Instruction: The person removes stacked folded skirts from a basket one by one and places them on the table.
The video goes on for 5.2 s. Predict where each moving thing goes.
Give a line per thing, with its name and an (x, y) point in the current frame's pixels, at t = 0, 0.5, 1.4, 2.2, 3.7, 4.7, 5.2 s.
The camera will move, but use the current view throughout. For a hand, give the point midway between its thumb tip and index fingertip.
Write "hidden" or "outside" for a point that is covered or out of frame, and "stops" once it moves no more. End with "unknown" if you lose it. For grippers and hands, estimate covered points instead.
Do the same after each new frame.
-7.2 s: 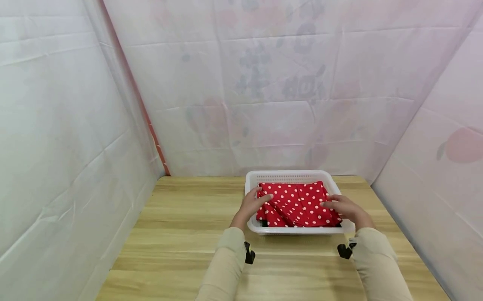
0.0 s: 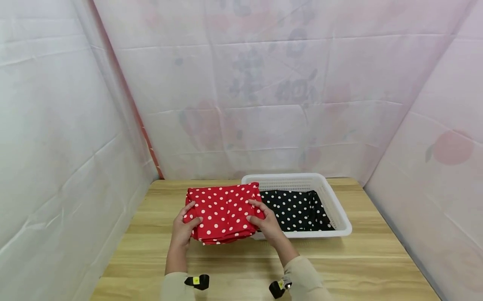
red polka-dot folded skirt: (224, 213) (209, 214) (200, 210) (200, 214) stops
left hand: (201, 211) (187, 213) (184, 206) (179, 219) (192, 222) (250, 213) (268, 208)
right hand: (253, 211) (235, 215) (220, 212) (222, 226) (234, 217) (286, 206) (303, 202)

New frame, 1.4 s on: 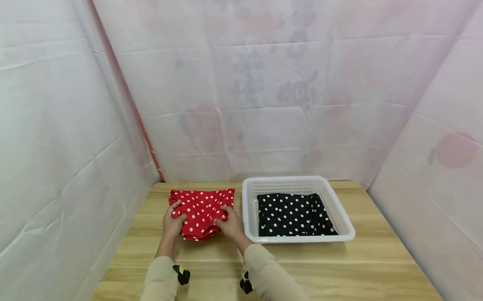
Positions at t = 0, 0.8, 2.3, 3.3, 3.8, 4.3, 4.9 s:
left hand: (185, 210) (179, 222) (192, 226) (251, 217) (269, 212) (278, 214) (275, 215)
right hand: (221, 215) (222, 229) (234, 221) (288, 210) (305, 206) (325, 211) (327, 218)

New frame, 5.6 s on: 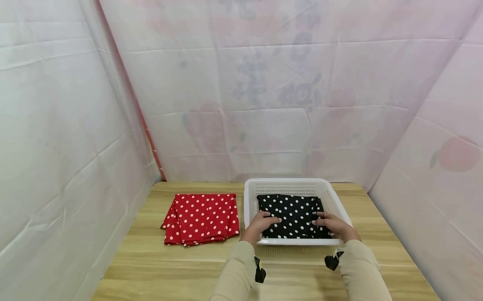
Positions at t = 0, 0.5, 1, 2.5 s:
black polka-dot folded skirt: (292, 217) (294, 217) (295, 217) (301, 195)
left hand: (281, 219) (283, 219) (281, 219) (282, 196)
right hand: (322, 220) (319, 222) (325, 219) (336, 191)

